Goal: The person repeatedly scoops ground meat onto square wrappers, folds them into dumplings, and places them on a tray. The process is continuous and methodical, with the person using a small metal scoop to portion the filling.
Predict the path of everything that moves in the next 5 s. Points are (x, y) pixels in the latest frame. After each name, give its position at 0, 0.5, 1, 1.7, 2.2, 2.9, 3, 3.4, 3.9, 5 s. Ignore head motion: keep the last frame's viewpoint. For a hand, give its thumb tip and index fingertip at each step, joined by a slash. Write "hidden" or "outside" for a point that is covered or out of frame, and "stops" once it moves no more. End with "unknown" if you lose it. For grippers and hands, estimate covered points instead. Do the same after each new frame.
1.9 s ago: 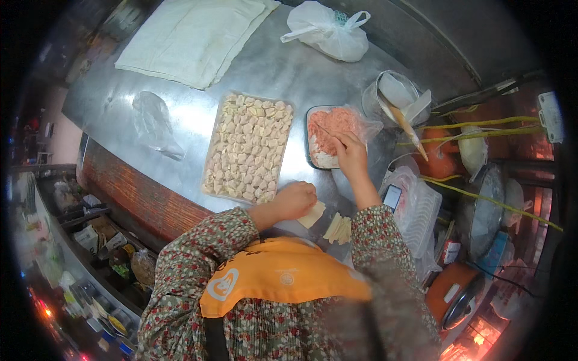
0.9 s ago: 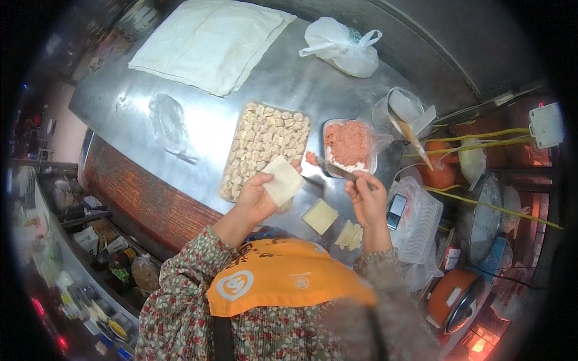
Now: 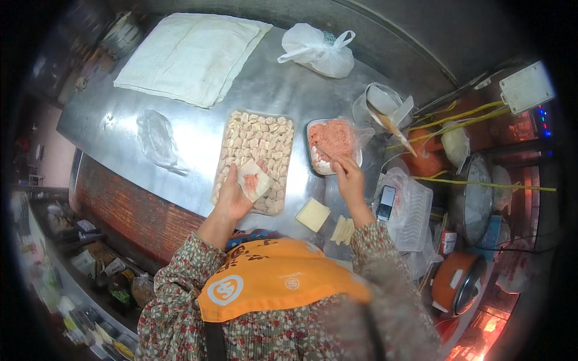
flat metal spatula: (327, 154) (331, 151) (279, 177) (259, 189) (299, 191) (340, 177) (340, 173) (334, 171) (341, 181) (341, 181)
clear ribbed plastic tray: (413, 217) (413, 217) (413, 217) (413, 217) (413, 217) (413, 217) (413, 217) (413, 217) (413, 217) (433, 240)
square dumpling wrapper: (253, 180) (260, 182) (265, 168) (254, 175) (242, 173) (226, 171) (223, 174) (202, 179) hidden hidden
left hand: (233, 163)/(258, 160) (245, 169)/(265, 167) (248, 155)/(269, 153) (244, 160)/(247, 166) (219, 155)/(228, 164) (222, 158)/(228, 161) (220, 159)/(226, 162) (196, 161)/(201, 167) (192, 161)/(189, 166) (205, 151)/(205, 146)
right hand: (335, 164)/(333, 158) (341, 153)/(338, 152) (302, 195)/(296, 189) (281, 210)/(276, 202) (312, 203)/(307, 197) (343, 188)/(343, 182) (343, 185)/(342, 178) (321, 198)/(328, 179) (399, 238)/(400, 239) (412, 282)/(417, 278)

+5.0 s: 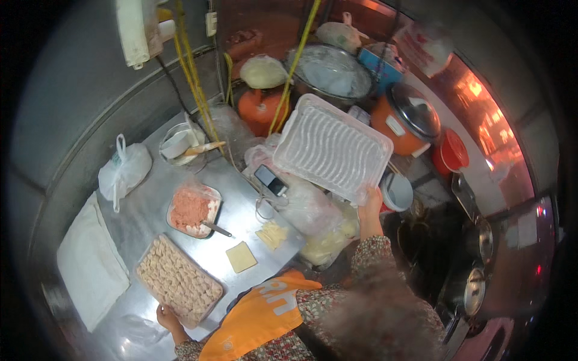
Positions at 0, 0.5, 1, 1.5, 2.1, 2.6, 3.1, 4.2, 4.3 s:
tray full of dumplings: (179, 280) (179, 280) (179, 280) (179, 280) (154, 324) stops
clear ribbed plastic tray: (331, 149) (400, 225) (414, 268) (416, 266) (214, 291) (192, 291) (184, 295) (178, 293) (178, 293)
square dumpling wrapper: hidden hidden hidden hidden (146, 335) (145, 337) (161, 307) (176, 253) (175, 253)
left hand: (163, 304)/(160, 302) (153, 289)/(156, 291) (149, 280)/(150, 281) (149, 282)/(150, 283) (149, 331)/(148, 329) (151, 334)/(147, 333) (172, 301)/(165, 296) (185, 258)/(180, 252) (186, 259)/(181, 253)
right hand: (367, 186)/(368, 177) (407, 250)/(417, 245) (421, 293)/(428, 286) (416, 294)/(422, 293) (267, 257)/(265, 242) (182, 241)/(187, 234) (172, 251)/(168, 240) (251, 221)/(242, 216) (248, 222)/(238, 218)

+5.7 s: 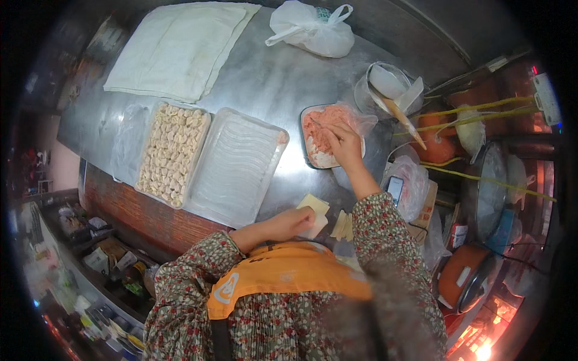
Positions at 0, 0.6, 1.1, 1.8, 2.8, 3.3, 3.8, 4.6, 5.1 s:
flat metal spatula: (327, 129) (333, 137) (282, 179) (259, 211) (321, 188) (325, 190) (327, 189) (322, 125) (334, 132)
square dumpling wrapper: (313, 223) (261, 201) (265, 176) (235, 178) (261, 140) (273, 135) (279, 138) stops
left hand: (308, 225)/(309, 222) (250, 200)/(266, 183) (247, 159)/(271, 152) (218, 155)/(242, 152) (262, 136)/(266, 131) (273, 139)/(270, 130) (277, 144)/(273, 137) (310, 202)/(309, 197) (321, 199)/(318, 196)
right hand: (326, 132)/(324, 124) (343, 134)/(341, 132) (299, 202)/(292, 192) (276, 238)/(268, 231) (331, 198)/(328, 192) (333, 197)/(330, 191) (336, 196)/(332, 192) (323, 128)/(324, 122) (340, 128)/(338, 124)

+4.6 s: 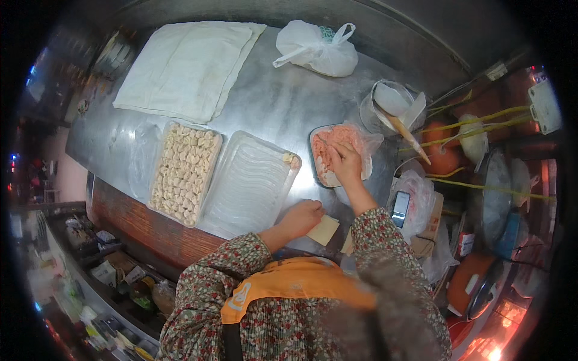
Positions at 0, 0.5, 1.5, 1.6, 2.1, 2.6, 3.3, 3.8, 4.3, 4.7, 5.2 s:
flat metal spatula: (329, 144) (340, 151) hidden hidden hidden (192, 240) (167, 315) (289, 186) (334, 157) (339, 161) (222, 258)
square dumpling wrapper: (323, 229) (327, 229) hidden hidden (226, 233) (159, 272) (154, 297) (178, 291) (200, 270) (204, 261) (210, 248)
left hand: (319, 219)/(318, 215) (329, 216)/(326, 213) (303, 193)/(309, 188) (284, 196)/(292, 191) (212, 237)/(222, 217) (141, 270)/(148, 246) (140, 301)/(142, 282) (160, 294)/(164, 277) (178, 272)/(186, 252) unknown
right hand: (330, 148)/(330, 142) (346, 147)/(344, 143) (313, 128)/(308, 125) (298, 127)/(293, 124) (264, 151)/(259, 148) (211, 236)/(201, 232) (195, 318)/(182, 325) (293, 195)/(290, 190) (331, 161)/(330, 155) (351, 157)/(347, 156) (259, 266)/(245, 267)

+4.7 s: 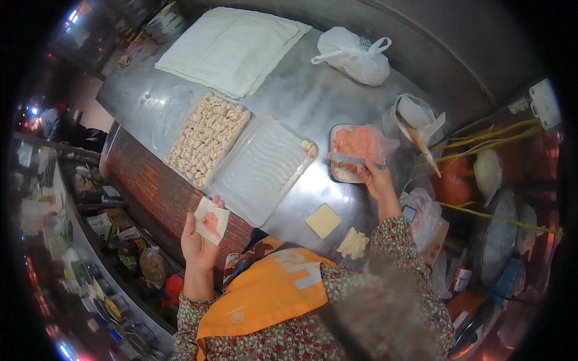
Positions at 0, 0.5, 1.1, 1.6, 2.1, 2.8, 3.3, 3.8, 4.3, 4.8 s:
flat metal spatula: (354, 161) (221, 213) (206, 256) (193, 245) hidden hidden (329, 182) (341, 184) (353, 151) (352, 138)
square dumpling wrapper: (198, 224) (206, 212) (168, 236) (188, 230) hidden hidden (273, 144) (299, 145) stops
right hand: (366, 159)/(362, 158) (254, 231)/(240, 227) (241, 266)/(223, 266) (222, 252)/(212, 255) (226, 255)/(220, 256) (281, 190)/(278, 192) (344, 194)/(340, 188) (355, 197)/(352, 192) (360, 162)/(361, 157) (355, 142)/(355, 138)

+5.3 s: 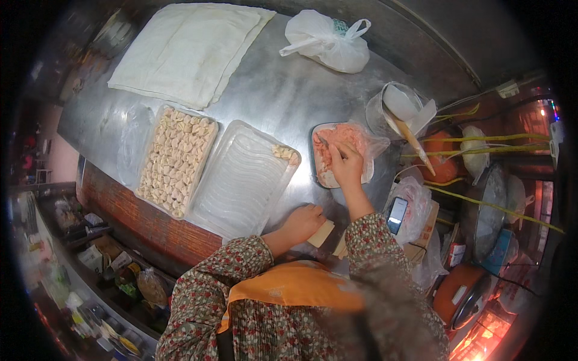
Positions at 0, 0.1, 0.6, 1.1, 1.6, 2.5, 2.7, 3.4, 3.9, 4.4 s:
flat metal spatula: (328, 144) (329, 147) (353, 164) (357, 162) (316, 212) (247, 261) (255, 260) (282, 215) (317, 189) (336, 166)
square dumpling wrapper: (321, 233) (321, 233) (321, 230) (289, 227) (243, 224) (220, 226) (221, 220) (246, 169) (260, 144) (273, 150)
left hand: (318, 224)/(317, 223) (319, 224)/(318, 222) (318, 238)/(314, 236) (286, 228)/(292, 206) (221, 218)/(232, 188) (195, 214)/(220, 196) (190, 205)/(217, 189) (248, 161)/(256, 180) (261, 150)/(264, 142) (266, 153)/(265, 148)
right hand: (332, 147)/(333, 143) (334, 149)/(334, 145) (364, 165)/(362, 160) (375, 169)/(369, 163) (354, 211)/(341, 205) (282, 279)/(270, 279) (284, 276)/(274, 275) (295, 225)/(291, 218) (331, 204)/(328, 196) (350, 180)/(348, 174)

